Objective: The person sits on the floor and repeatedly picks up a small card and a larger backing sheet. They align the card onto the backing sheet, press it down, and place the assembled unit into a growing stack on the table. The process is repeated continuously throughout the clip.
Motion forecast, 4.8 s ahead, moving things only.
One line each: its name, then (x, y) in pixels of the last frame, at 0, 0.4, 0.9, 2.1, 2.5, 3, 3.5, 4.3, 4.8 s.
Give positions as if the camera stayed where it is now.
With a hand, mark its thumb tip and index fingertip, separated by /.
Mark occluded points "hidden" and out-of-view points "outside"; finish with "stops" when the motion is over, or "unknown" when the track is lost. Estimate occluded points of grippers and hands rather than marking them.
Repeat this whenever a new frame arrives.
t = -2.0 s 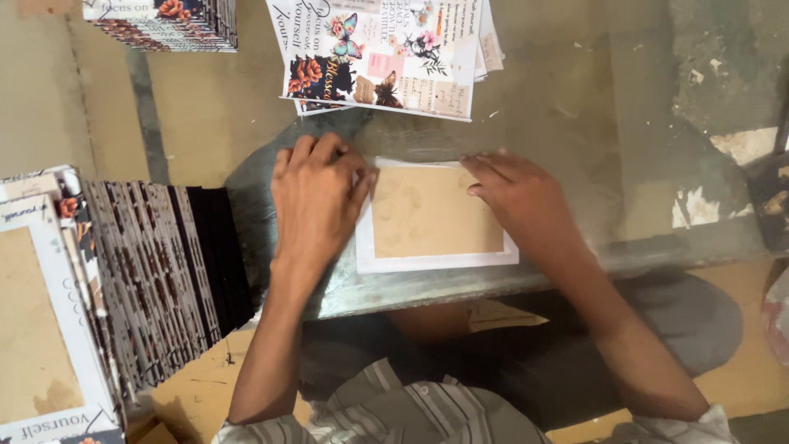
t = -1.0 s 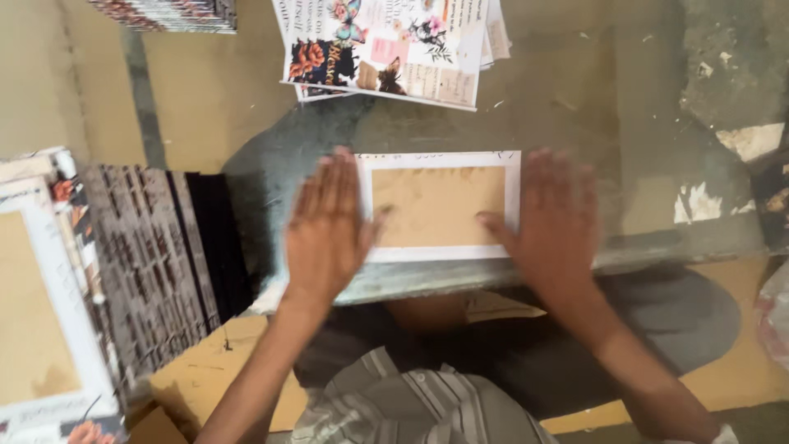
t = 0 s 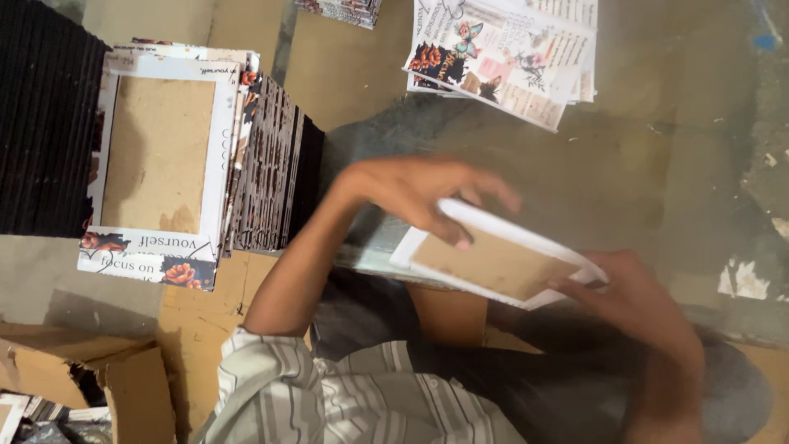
cardboard card with floral printed wrapping sheet: (496, 257) (515, 247) (510, 239) (514, 264) (513, 257) (519, 270) (501, 289) (492, 296) (493, 284)
left hand: (464, 243)/(511, 194) (474, 210)/(513, 191) (470, 230)/(494, 201) (510, 193)/(516, 214) (512, 187)/(510, 211) (515, 206)/(516, 199) (493, 259)/(517, 225) (541, 225)/(574, 220) (579, 210)/(611, 182)
right hand: (560, 282)/(553, 257) (567, 250)/(567, 217) (510, 263)/(545, 212) (597, 232)/(564, 234) (580, 225)/(554, 231) (566, 231)/(559, 223) (541, 250)/(554, 230) (502, 280)/(531, 261) (501, 267)/(604, 229)

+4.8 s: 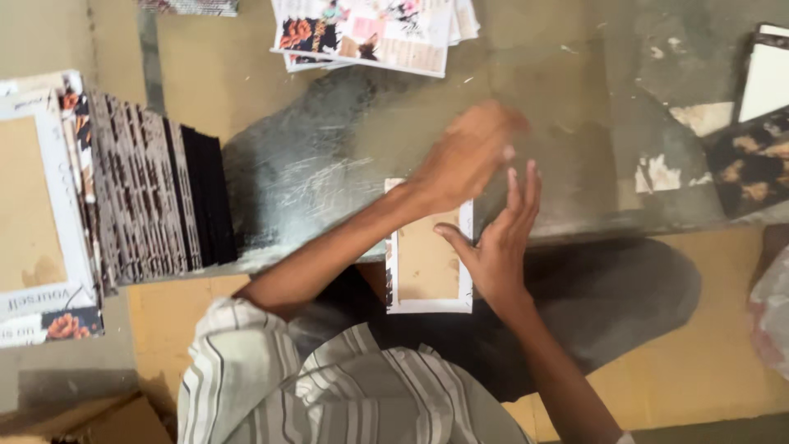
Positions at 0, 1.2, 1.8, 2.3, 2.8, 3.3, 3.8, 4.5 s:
cardboard card with floral printed wrapping sheet: (429, 249) (421, 252) (416, 256) (421, 247) (425, 238) (425, 237) (423, 238) (420, 223)
left hand: (495, 154)/(517, 118) (349, 194)/(364, 164) (380, 210)/(372, 171) (376, 213)/(365, 185) (362, 195)/(379, 186) (368, 201)/(379, 196) (364, 205)/(375, 197) (369, 223)/(369, 249)
right hand: (434, 230)/(518, 166) (441, 252)/(493, 207) (446, 273)/(454, 237) (450, 269)/(470, 228) (465, 255)/(485, 213) (465, 252)/(481, 210) (458, 255)/(475, 213) (453, 243)/(476, 198)

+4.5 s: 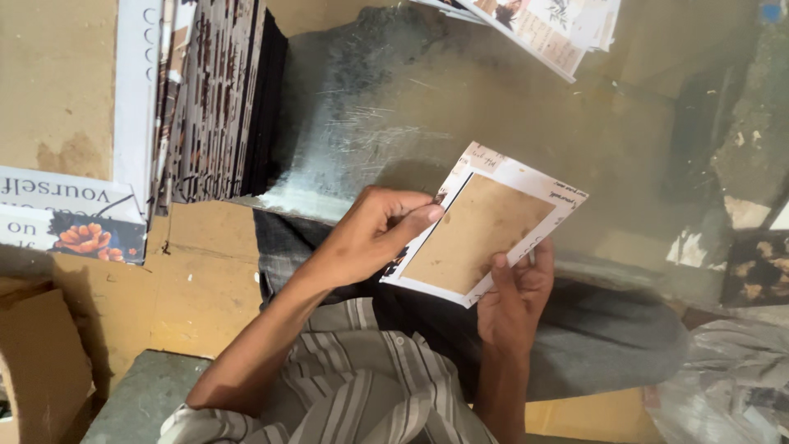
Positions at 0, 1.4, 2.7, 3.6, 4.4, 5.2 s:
cardboard card with floral printed wrapping sheet: (478, 227) (479, 209) (491, 214) (484, 211) (484, 221) (490, 219)
left hand: (440, 213)/(424, 237) (484, 139)/(496, 158) (482, 131)/(488, 170) (492, 137)/(490, 153) (478, 145)/(479, 169) (480, 162)/(483, 165)
right hand: (497, 257)/(531, 218) (554, 194)/(522, 199) (555, 181)/(529, 198) (559, 185)/(526, 195) (531, 192)/(525, 191) (539, 202)/(529, 185)

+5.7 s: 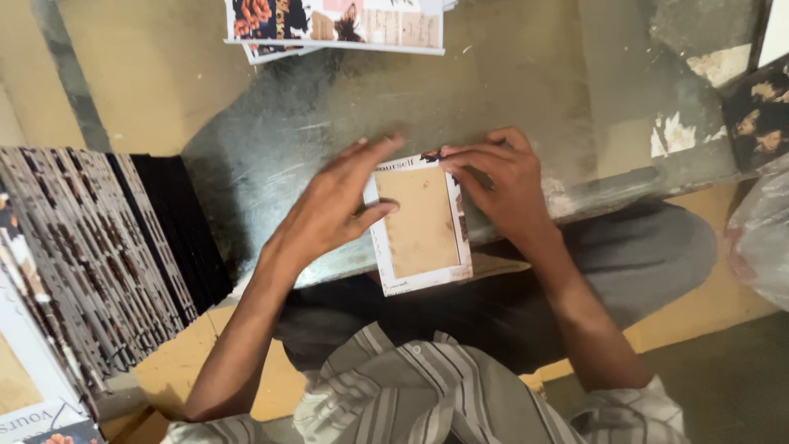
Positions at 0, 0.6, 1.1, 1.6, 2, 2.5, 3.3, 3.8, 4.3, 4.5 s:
cardboard card with floral printed wrapping sheet: (418, 222) (412, 222) (406, 206) (395, 215) (399, 215) (182, 263) outside outside stops
cardboard card with floral printed wrapping sheet: (335, 22) (335, 22) (335, 22) (335, 22) (335, 22) (335, 22) outside outside (441, 111) (418, 158)
left hand: (393, 206)/(391, 139) (375, 203)/(395, 175) (415, 62)/(418, 43) (464, 80)/(491, 38) (431, 104)/(420, 80) (145, 401)/(159, 293) outside/(35, 443) (331, 28)/outside (393, 134)/(389, 62) (347, 128)/(325, 38)
right hand: (449, 167)/(443, 158) (428, 216)/(422, 152) (428, 203)/(430, 155) (415, 201)/(498, 124) (412, 254)/(453, 143) (426, 291)/(454, 166) unknown

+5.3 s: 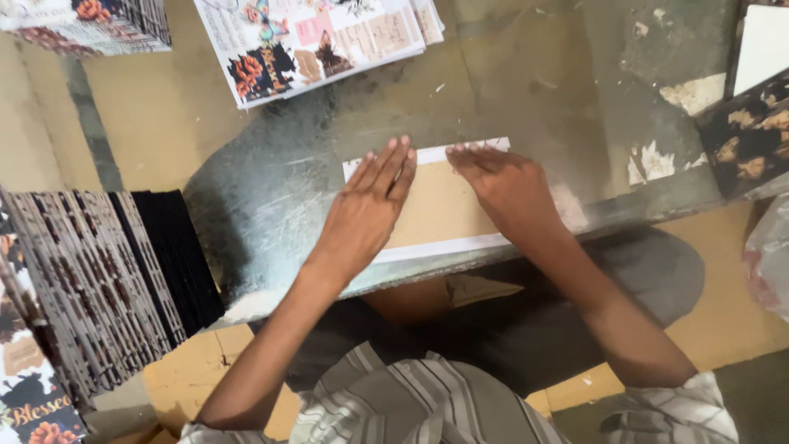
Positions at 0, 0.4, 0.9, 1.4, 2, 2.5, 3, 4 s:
cardboard card with floral printed wrapping sheet: (432, 201) (438, 193) (466, 169) (461, 169) (435, 215) (437, 169) (435, 175) (451, 179)
left hand: (388, 194)/(409, 150) (336, 203)/(342, 164) (462, 169)/(453, 104) (459, 122)/(425, 136) (415, 193)/(449, 156) (393, 166)/(418, 120) (373, 169)/(386, 149) (434, 141)/(415, 114)
right hand: (468, 176)/(455, 152) (463, 200)/(497, 140) (462, 192)/(549, 110) (480, 187)/(605, 108) (476, 203)/(481, 176) (466, 153)/(459, 124) (460, 181)/(507, 115) (432, 224)/(473, 140)

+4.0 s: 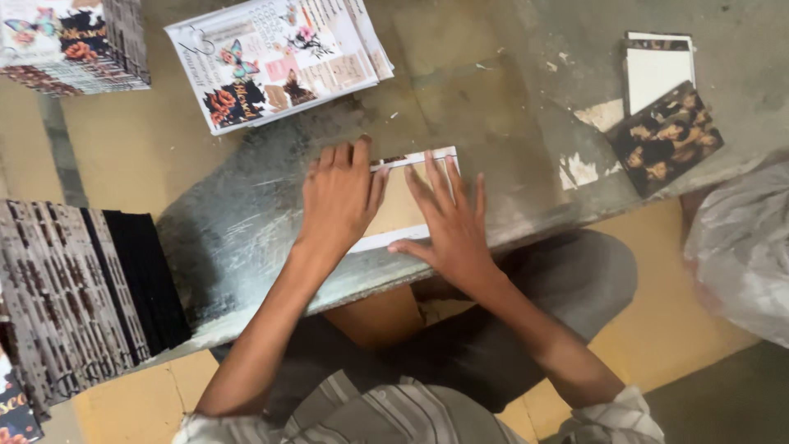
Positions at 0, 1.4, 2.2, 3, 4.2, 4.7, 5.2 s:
cardboard card with floral printed wrapping sheet: (401, 201) (407, 245) (410, 245) (408, 246) (409, 250) (405, 253) (398, 257)
left hand: (384, 171)/(365, 150) (364, 174)/(384, 192) (373, 179)/(387, 194) (381, 193)/(388, 189) (368, 194)/(371, 181) (448, 156)/(448, 138) (463, 144)/(463, 103)
right hand: (391, 248)/(419, 169) (456, 184)/(442, 201) (446, 186)/(435, 193) (444, 190)/(433, 194) (413, 239)/(407, 190) (411, 238)/(466, 165) (409, 222)/(501, 152)

